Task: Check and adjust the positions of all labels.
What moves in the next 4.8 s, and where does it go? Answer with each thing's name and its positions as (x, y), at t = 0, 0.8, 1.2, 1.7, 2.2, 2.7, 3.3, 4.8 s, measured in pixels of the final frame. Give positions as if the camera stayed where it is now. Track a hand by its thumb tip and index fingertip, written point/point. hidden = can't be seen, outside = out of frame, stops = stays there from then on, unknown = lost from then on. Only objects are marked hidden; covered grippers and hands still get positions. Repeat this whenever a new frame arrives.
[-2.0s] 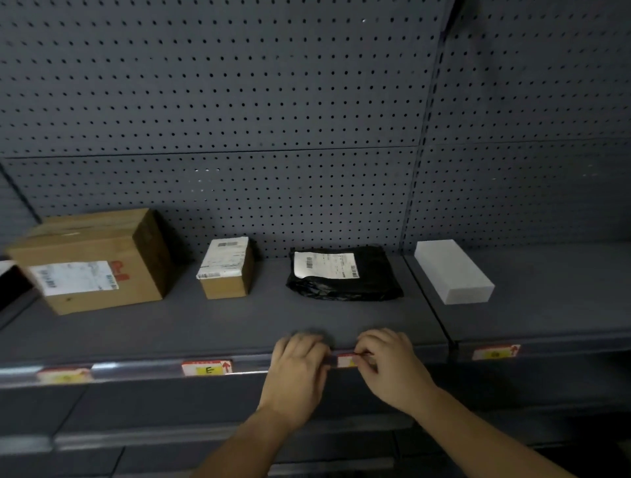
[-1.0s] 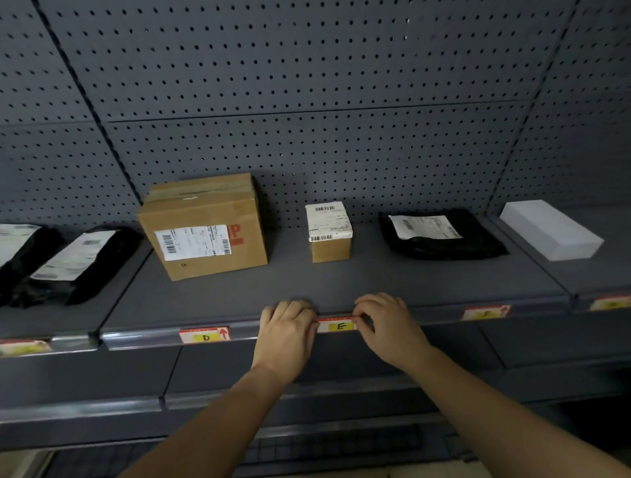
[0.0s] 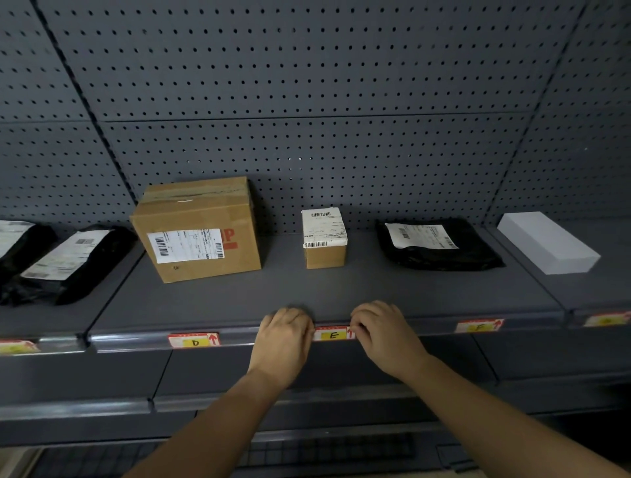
red and yellow label D: (194, 341) (194, 341) (194, 341) (194, 341) (186, 341) (182, 341) (185, 341) (179, 341)
left hand: (308, 332)/(309, 332) (306, 332)/(309, 334) (299, 332)/(300, 328) (177, 342)/(185, 334) (165, 339)/(169, 338) (161, 339)/(165, 335) (161, 338)/(166, 339) (155, 346)/(158, 340)
right hand: (354, 324)/(350, 324) (355, 325)/(351, 325) (340, 329)/(339, 327) (235, 331)/(233, 332) (211, 338)/(209, 336) (202, 334)/(203, 335) (202, 333)/(204, 332) (187, 339)/(187, 336)

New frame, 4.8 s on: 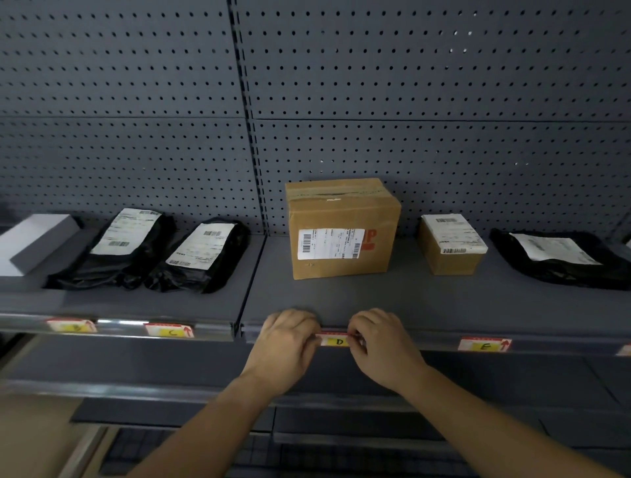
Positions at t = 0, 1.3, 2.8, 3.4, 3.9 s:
left hand: (316, 342)/(318, 337) (142, 326)/(145, 327) (142, 329)/(147, 331) (140, 329)/(143, 333) (84, 328)/(92, 324)
right hand: (348, 338)/(347, 335) (181, 325)/(182, 329) (183, 323)/(183, 329) (185, 327)/(185, 331) (111, 321)/(117, 322)

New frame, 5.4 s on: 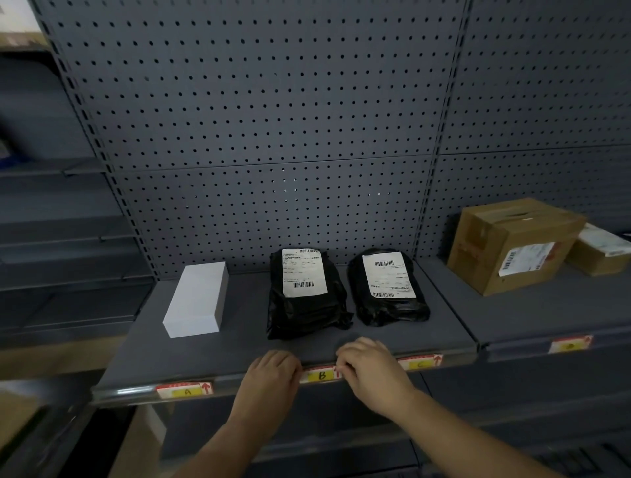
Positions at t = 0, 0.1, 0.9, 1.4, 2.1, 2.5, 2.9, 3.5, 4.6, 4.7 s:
left hand: (299, 372)/(298, 376) (299, 372)/(298, 377) (298, 373)/(298, 377) (298, 377)/(299, 378) (295, 380)/(295, 379) (243, 389)/(245, 379) (159, 399)/(162, 390) (158, 391)/(157, 393) stops
right hand: (339, 365)/(339, 371) (340, 365)/(340, 370) (338, 364)/(338, 369) (337, 364)/(337, 369) (338, 362)/(336, 367) (272, 382)/(273, 375) (195, 389)/(197, 382) (202, 382)/(201, 390) stops

